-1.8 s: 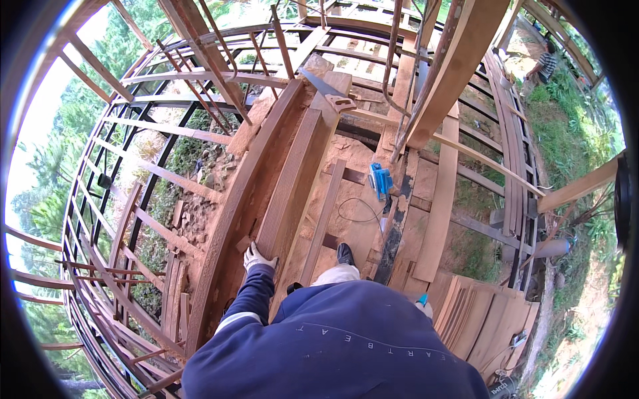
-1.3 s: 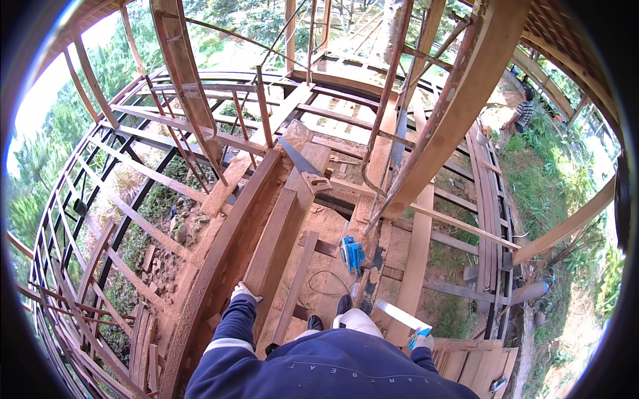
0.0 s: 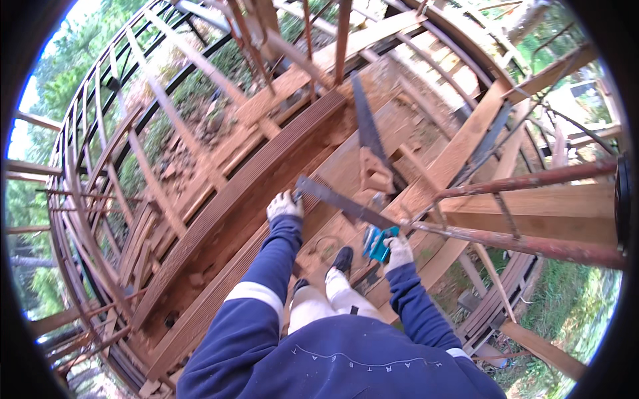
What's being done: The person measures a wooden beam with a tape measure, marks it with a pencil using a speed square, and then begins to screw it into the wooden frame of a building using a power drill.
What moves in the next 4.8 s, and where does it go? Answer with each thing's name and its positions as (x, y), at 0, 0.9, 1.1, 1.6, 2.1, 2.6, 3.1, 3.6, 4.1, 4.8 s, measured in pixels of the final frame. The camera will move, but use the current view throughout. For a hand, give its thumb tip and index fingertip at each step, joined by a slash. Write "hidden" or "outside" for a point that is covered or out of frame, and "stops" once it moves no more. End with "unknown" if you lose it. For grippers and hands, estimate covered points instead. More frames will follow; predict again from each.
metal try square with teal handle: (357, 211) (303, 183) (301, 180) (302, 179) (304, 182) (304, 181) (303, 182) (302, 183) (305, 181) (321, 140)
left hand: (299, 196)/(289, 192) (305, 212)/(292, 185) (307, 218)/(302, 188) (315, 221)/(317, 200) (314, 222)/(312, 196) (312, 220)/(312, 195) (311, 219)/(311, 196) (309, 218)/(310, 195) (315, 216)/(312, 191) (317, 203)/(302, 184)
right hand: (387, 243)/(387, 233) (323, 216)/(323, 210) (324, 216)/(324, 209) (321, 211)/(324, 205) (323, 211)/(326, 208) (323, 210)/(327, 207) (322, 210)/(325, 206) (323, 211)/(326, 208) (325, 212)/(331, 207) (356, 160)/(355, 158)

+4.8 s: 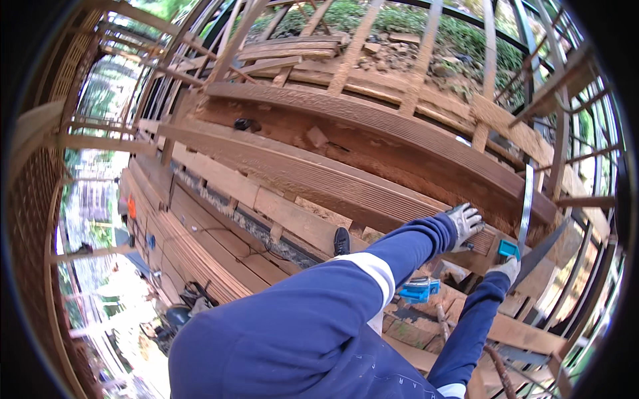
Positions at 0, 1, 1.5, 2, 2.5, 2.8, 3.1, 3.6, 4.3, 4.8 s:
black tape measure with yellow blade: (244, 125) (244, 125) (244, 125) (250, 128) (257, 131) (266, 135) (271, 219) (275, 230) (222, 192) (274, 209)
left hand: (472, 247)/(484, 224) (302, 149)/(298, 151) (306, 154)/(304, 151) (267, 121)/(258, 107) (268, 112)/(269, 105) (269, 130)/(279, 136) (283, 219)/(302, 221) (283, 248)/(307, 242) (255, 203)/(259, 210) (282, 215)/(284, 218)
right hand: (509, 264)/(510, 261) (356, 153)/(353, 146) (360, 153)/(361, 141) (344, 329)/(348, 326) (304, 322)/(307, 320) (335, 320)/(335, 317) (298, 256)/(307, 244) (271, 246)/(283, 220) (358, 325)/(395, 305) (331, 335)/(334, 339)

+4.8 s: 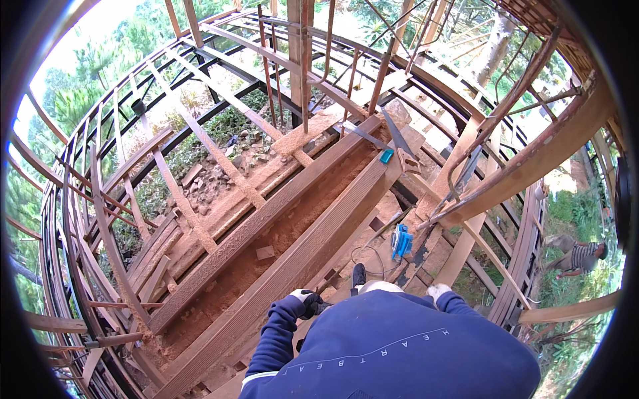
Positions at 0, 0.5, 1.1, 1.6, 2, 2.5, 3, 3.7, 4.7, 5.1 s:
black tape measure with yellow blade: (313, 303) (322, 268) (307, 265) (293, 323) (277, 344) (244, 353) (221, 372) outside outside outside
left hand: (319, 302)/(322, 303) (327, 269)/(330, 270) (314, 261)/(316, 266) (296, 318)/(298, 328) (276, 336)/(276, 341) (244, 348)/(244, 352) (224, 372)/(223, 373) outside outside outside/(165, 398)
right hand: (427, 291)/(431, 291) (412, 276)/(412, 280) (426, 259)/(427, 264) (391, 251)/(393, 250) (368, 267)/(369, 265) (378, 294)/(381, 291) (366, 268)/(367, 264) (258, 347)/(261, 342) (248, 372)/(253, 366) (271, 386)/(278, 383)

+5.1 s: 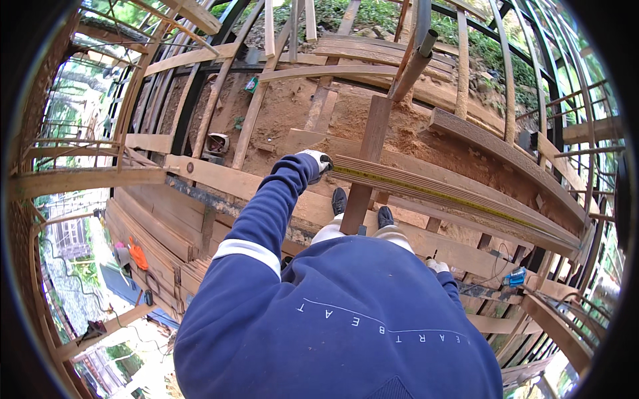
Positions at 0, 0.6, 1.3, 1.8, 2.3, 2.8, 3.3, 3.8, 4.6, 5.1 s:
black tape measure with yellow blade: (326, 165) (334, 155) (328, 155) (325, 165) (326, 165) (326, 166) (324, 166) (325, 164) (326, 143) (332, 140)
small dark pencil: hidden (423, 227) (396, 213) (407, 228) (404, 233) (402, 237) (400, 237) hidden hidden hidden
left hand: (329, 166)/(328, 165) (332, 159)/(334, 164) (332, 157)/(330, 161) (329, 165)/(327, 170) (330, 167)/(328, 173) (330, 170)/(327, 175) (328, 169)/(326, 175) (331, 167)/(328, 173) (332, 149)/(325, 152) (336, 149)/(339, 151)
right hand: (426, 261)/(426, 264) (416, 236)/(417, 223) (392, 222)/(389, 214) (399, 235)/(399, 228) (398, 240)/(397, 235) (394, 242)/(393, 238) (394, 244)/(394, 240) (393, 245)/(392, 245) (387, 269)/(385, 269) (384, 272)/(384, 274)

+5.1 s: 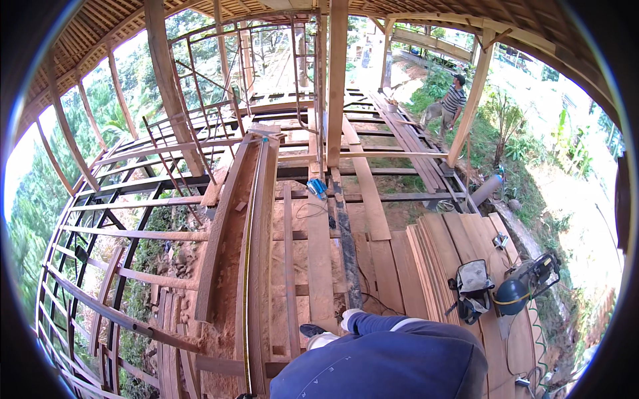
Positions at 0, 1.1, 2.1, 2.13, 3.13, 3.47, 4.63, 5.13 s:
black tape measure with yellow blade: (246, 396) outside (257, 396) (256, 392) stops
small dark pencil: hidden (275, 319) (250, 352) (249, 353) (240, 368) stops
right hand: (342, 323)/(346, 321) (273, 329)/(273, 331) (253, 359)/(248, 360) (252, 359)/(247, 361) (246, 379)/(244, 383) stops

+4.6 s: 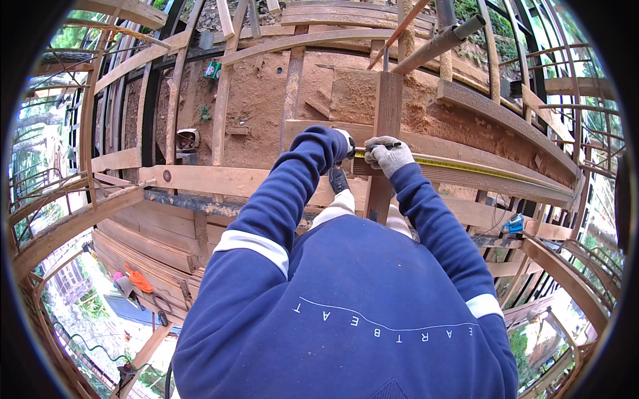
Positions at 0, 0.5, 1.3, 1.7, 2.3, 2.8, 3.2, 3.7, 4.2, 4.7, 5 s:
black tape measure with yellow blade: (350, 152) (351, 151) (347, 147) (342, 146) (339, 186) (378, 214) (410, 218) (418, 212) (437, 203) (478, 222) (501, 245)
small dark pencil: (391, 146) (391, 146) (448, 223) hidden hidden hidden hidden hidden hidden hidden hidden
left hand: (349, 151)/(349, 155) (348, 152)/(347, 154) (349, 151)/(348, 154) (345, 150)/(344, 155) (343, 190)/(347, 194) (376, 203)/(376, 204) (401, 206)/(399, 207) (409, 206)/(406, 206) (435, 208)/(434, 207) (471, 229)/(469, 228) (496, 253)/(499, 247)
right hand: (375, 150)/(367, 145) (375, 150)/(368, 144) (439, 219)/(436, 210) (408, 268)/(409, 266) (442, 225)/(436, 221) (478, 218)/(481, 210) (481, 233)/(484, 225) (468, 250)/(468, 244) (423, 285)/(418, 286) (457, 285)/(459, 284) (447, 291)/(448, 289)

